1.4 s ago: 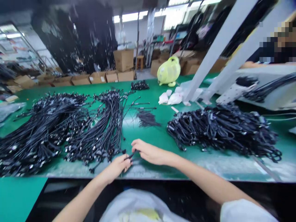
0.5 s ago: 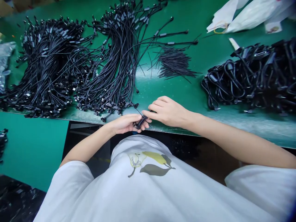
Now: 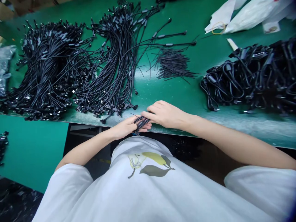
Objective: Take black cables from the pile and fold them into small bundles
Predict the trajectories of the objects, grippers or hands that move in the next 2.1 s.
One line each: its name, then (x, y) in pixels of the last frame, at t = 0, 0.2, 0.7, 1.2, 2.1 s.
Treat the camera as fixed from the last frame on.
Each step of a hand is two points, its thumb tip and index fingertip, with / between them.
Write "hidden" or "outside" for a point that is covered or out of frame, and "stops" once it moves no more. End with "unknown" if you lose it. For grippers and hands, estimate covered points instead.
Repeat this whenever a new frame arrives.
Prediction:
black cable: (141, 123) (141, 125) (144, 123) (138, 103) (142, 107)
thin black twist tie: (136, 116) (137, 117) (141, 120) (141, 113) (146, 109)
left hand: (144, 126)/(148, 120) (144, 125)/(148, 123) (148, 126)/(147, 128) (142, 110)/(141, 113) (136, 111)/(141, 106)
right hand: (149, 116)/(145, 115) (149, 119)/(151, 120) (147, 122)/(147, 119) (142, 117)/(142, 121) (150, 109)/(148, 111)

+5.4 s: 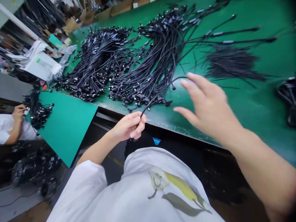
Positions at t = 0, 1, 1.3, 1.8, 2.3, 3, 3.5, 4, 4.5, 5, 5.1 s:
black cable: (150, 104) (139, 125) (156, 127) (148, 120) (148, 123) (163, 112) (169, 127) (175, 139) (180, 130) (180, 140) (178, 135)
left hand: (141, 118)/(143, 122) (117, 119)/(123, 112) (146, 131)/(152, 137) (133, 107)/(142, 110) (144, 110)/(152, 110) (161, 115)/(163, 125) (168, 131)/(161, 140) (174, 137)/(176, 148) (179, 131)/(176, 140) (181, 139)/(176, 145) (181, 135)/(176, 142)

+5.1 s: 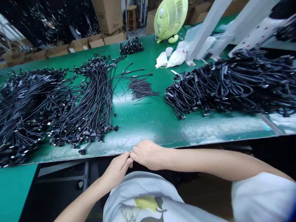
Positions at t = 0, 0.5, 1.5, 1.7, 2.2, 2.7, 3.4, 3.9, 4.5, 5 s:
black cable: (131, 158) (123, 140) (119, 148) (119, 149) (102, 134) (110, 152) (123, 135) (129, 131) (168, 102) (160, 103)
thin black twist tie: (142, 104) (141, 104) hidden hidden (107, 128) hidden hidden hidden hidden hidden
left hand: (131, 158)/(132, 166) (122, 143)/(124, 151) (121, 143)/(123, 148) (121, 146)/(119, 149) (102, 140)/(106, 136) (102, 145)/(113, 147) (125, 143)/(121, 130) (130, 131)/(128, 125) (129, 141)/(125, 122) (107, 181)/(101, 159)
right hand: (135, 159)/(136, 159) (147, 103)/(147, 104) (121, 154)/(116, 150) unknown

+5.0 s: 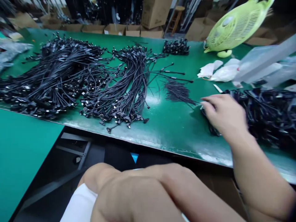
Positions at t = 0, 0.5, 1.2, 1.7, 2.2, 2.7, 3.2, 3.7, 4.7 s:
black cable: hidden hidden outside (145, 98) (140, 125) (146, 135) (152, 135) (161, 142) (164, 152)
left hand: (135, 165)/(132, 143) (139, 127)/(143, 117) (63, 37)/(72, 45) (114, 111)/(114, 112) (124, 124)/(130, 132) (145, 124)/(148, 116) (152, 131)/(151, 138) (156, 143)/(153, 154) (169, 151)/(165, 158)
right hand: (201, 105)/(200, 101) (142, 71)/(140, 73) outside (175, 120)/(181, 124) (178, 116)/(175, 117) (164, 160)/(166, 162) (164, 122)/(157, 126) (178, 126)/(157, 125) (168, 120)/(162, 127)

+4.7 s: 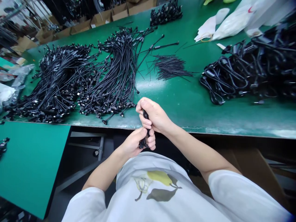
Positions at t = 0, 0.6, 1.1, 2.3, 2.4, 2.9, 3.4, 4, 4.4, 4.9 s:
black cable: (145, 129) (147, 131) (145, 132) (137, 105) (137, 105) (137, 104) (136, 108) (139, 122) (139, 117) (140, 106)
thin black twist tie: hidden hidden hidden (190, 41) (190, 42) (161, 78) (139, 116) hidden hidden hidden
left hand: (149, 128)/(151, 135) (146, 134)/(143, 135) (152, 130)/(150, 135) (138, 102)/(138, 111) (138, 102)/(138, 111) (138, 103)/(140, 110) (135, 113)/(140, 108) (142, 125)/(142, 112) (139, 116)/(138, 118) (139, 111)/(144, 108)
right hand: (141, 99)/(141, 107) (149, 135)/(150, 133) (155, 128)/(155, 130) (197, 14)/(186, 29) (189, 25)/(187, 30) (161, 79)/(160, 77) (142, 117)/(141, 118) (144, 125)/(148, 125) (142, 115)/(145, 118) (142, 107)/(144, 115)

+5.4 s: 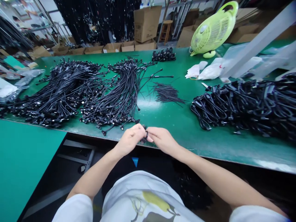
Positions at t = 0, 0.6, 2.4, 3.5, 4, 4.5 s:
black cable: (144, 134) (143, 129) hidden hidden hidden hidden
black cable: hidden hidden hidden (101, 74) (110, 94) (108, 134)
left hand: (145, 130)/(148, 138) (150, 141)/(149, 130) (110, 92)/(110, 94) (75, 119)/(76, 126) (71, 184)/(74, 188) (109, 143)/(110, 143)
right hand: (146, 133)/(149, 140) (154, 123)/(154, 122) unknown

